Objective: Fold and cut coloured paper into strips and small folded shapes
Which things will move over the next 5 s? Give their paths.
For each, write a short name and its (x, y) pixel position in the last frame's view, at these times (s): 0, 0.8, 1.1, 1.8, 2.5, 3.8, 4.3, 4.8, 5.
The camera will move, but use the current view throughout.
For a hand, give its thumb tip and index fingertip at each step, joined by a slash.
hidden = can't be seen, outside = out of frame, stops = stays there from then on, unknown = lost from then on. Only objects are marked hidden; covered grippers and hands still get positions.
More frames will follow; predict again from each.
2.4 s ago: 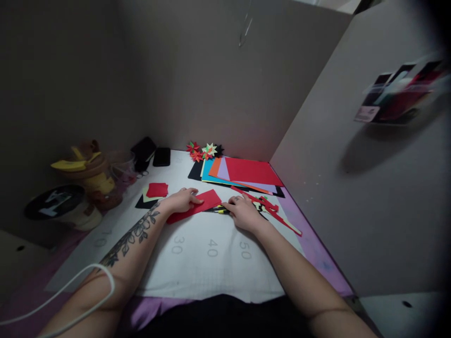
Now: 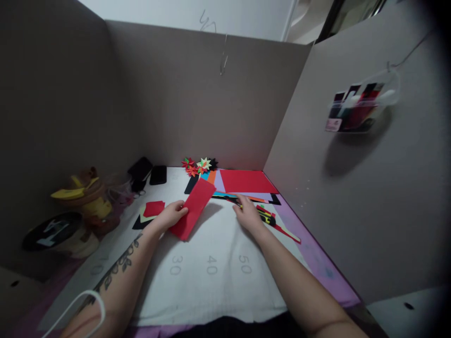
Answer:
long folded red paper: (193, 209) (211, 212) (209, 214) (211, 214) (208, 209) (215, 213) (211, 215) stops
left hand: (189, 211)/(188, 214) (221, 230)/(201, 200) (220, 232)/(207, 200) (212, 232)/(214, 207) (222, 229)/(215, 205) (214, 225)/(217, 209) (215, 220)/(215, 209) (221, 229)/(218, 210) (219, 226)/(217, 210)
right hand: (236, 206)/(234, 196) (214, 220)/(217, 224) (212, 222)/(215, 223) (216, 219)/(218, 223) (216, 222)/(218, 218) (220, 219)/(220, 206) (222, 218)/(219, 207) (220, 221)/(217, 208) (220, 215)/(219, 210)

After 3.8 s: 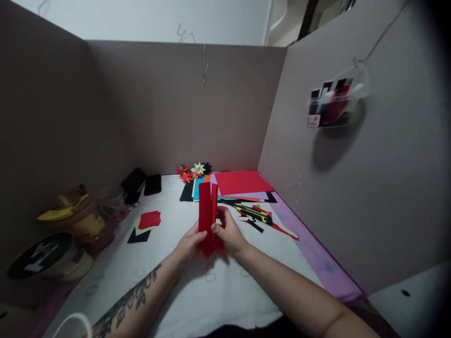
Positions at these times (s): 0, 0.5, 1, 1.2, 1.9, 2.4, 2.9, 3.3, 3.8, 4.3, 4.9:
long folded red paper: (209, 219) (205, 221) (204, 221) (204, 220) (204, 220) (209, 219) (201, 221) (203, 223) (183, 223) stops
yellow and black utility knife: (254, 213) (254, 213) (254, 213) (254, 213) (254, 213) (254, 213) (254, 213) (254, 213) (254, 213) (241, 209) (237, 214)
left hand: (209, 232)/(212, 215) (208, 226)/(209, 214) (216, 235)/(213, 215) (213, 231)/(211, 215) (214, 234)/(212, 214) (200, 220)/(203, 210) (199, 218)/(205, 216) (206, 229)/(208, 222) (177, 219)/(181, 212) (203, 235)/(206, 221) (193, 223)/(200, 218)
right hand: (213, 225)/(214, 211) (215, 224)/(213, 212) (213, 227)/(212, 213) (213, 221)/(213, 215) (208, 225)/(212, 216) (223, 218)/(219, 211) (217, 215)/(210, 220) (213, 218)/(216, 207) (225, 209)/(225, 203) (243, 211)/(240, 205) (238, 215)/(230, 210)

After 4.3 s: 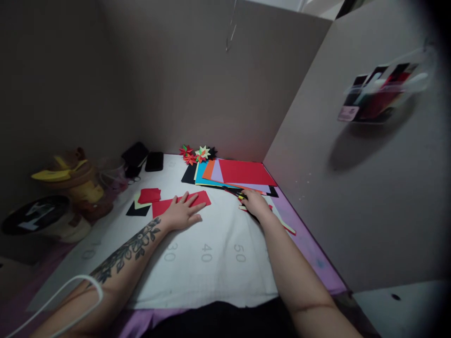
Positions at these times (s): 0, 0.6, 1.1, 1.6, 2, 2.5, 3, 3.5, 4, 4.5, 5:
long folded red paper: (181, 204) (182, 203) (181, 201) (181, 202) (181, 202) (182, 203) (184, 214) stops
yellow and black utility knife: (244, 198) (240, 202) (239, 203) (229, 204) (225, 204) (226, 206) (229, 203) (228, 205) (225, 208) (219, 210) (213, 212)
left hand: (201, 218)/(205, 205) (193, 205)/(200, 202) (194, 208)/(200, 204) (199, 214)/(204, 201) (200, 213)/(202, 198) (200, 212)/(202, 199) (186, 205)/(195, 205) (180, 209)/(194, 206) stops
right hand: (244, 201)/(241, 194) (238, 204)/(231, 198) (236, 205)/(230, 199) (226, 205)/(221, 201) (224, 205)/(218, 202) (224, 207)/(218, 204) (227, 204)/(220, 201) (226, 205)/(219, 202) (223, 207)/(217, 204) (220, 210)/(213, 206) (213, 213)/(207, 210)

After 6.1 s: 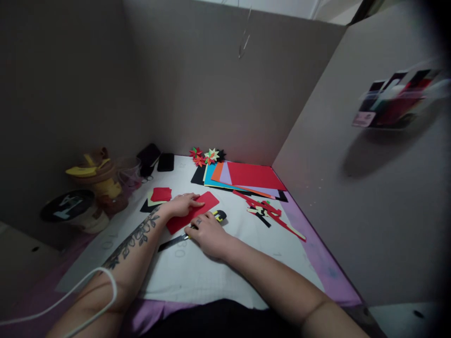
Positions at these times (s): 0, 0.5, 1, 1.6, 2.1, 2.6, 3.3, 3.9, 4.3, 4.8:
long folded red paper: (193, 212) (192, 212) (194, 211) (208, 196) (211, 195) (202, 195) (193, 198) (206, 196) (214, 201) (216, 198)
yellow and black utility knife: (196, 231) (266, 199) (281, 210) stops
left hand: (189, 208)/(203, 205) (195, 209)/(189, 198) (193, 209)/(192, 202) (210, 195)/(207, 187) (208, 194)/(210, 187) (202, 187)/(201, 184) (192, 187)/(199, 184) (206, 194)/(208, 191) (217, 205)/(220, 194) (218, 209)/(216, 202)
right hand: (195, 235)/(189, 232) (267, 202)/(262, 195) (248, 198)/(241, 191) (212, 203)/(207, 200) (212, 200)/(209, 191) (209, 205)/(208, 209) (220, 212)/(214, 205) (217, 206)/(216, 209) (220, 203)/(225, 210) (224, 201)/(230, 208)

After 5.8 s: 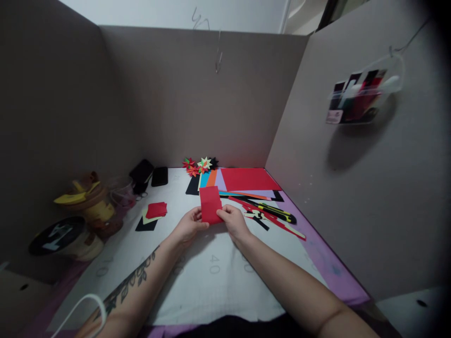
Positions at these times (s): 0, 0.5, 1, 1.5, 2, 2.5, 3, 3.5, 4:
long folded red paper: (211, 206) (208, 208) (204, 215) (205, 215) (208, 211) (208, 212) (209, 213) (210, 215) (210, 217)
left hand: (212, 227)/(211, 209) (211, 215)/(212, 210) (201, 207)/(203, 207) (200, 207)/(204, 205) (208, 221)/(211, 210) (209, 217)/(211, 212) (209, 216)/(210, 211) (208, 218)/(210, 209) (207, 219)/(210, 214)
right hand: (218, 212)/(224, 217) (216, 215)/(222, 220) (214, 220)/(219, 224) (215, 219)/(220, 223) (218, 217)/(224, 220) (218, 218)/(223, 221) (218, 211)/(220, 210) (218, 213)/(220, 215) (217, 217)/(222, 220)

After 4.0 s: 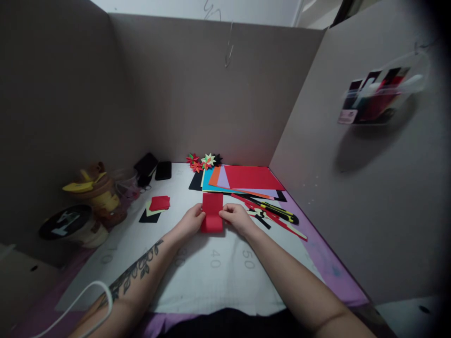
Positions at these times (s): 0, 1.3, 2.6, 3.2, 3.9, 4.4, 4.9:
long folded red paper: (212, 212) (213, 211) (215, 205) (216, 206) (216, 206) (217, 203) (213, 206)
small red paper squares: (160, 203) (161, 203) (211, 216) (178, 206) (162, 205) stops
left hand: (209, 214)/(212, 209) (162, 206)/(160, 191) (204, 210)/(202, 212) (170, 200)/(168, 203) (152, 199)/(154, 198) (216, 216)/(209, 196) (217, 217)/(216, 212)

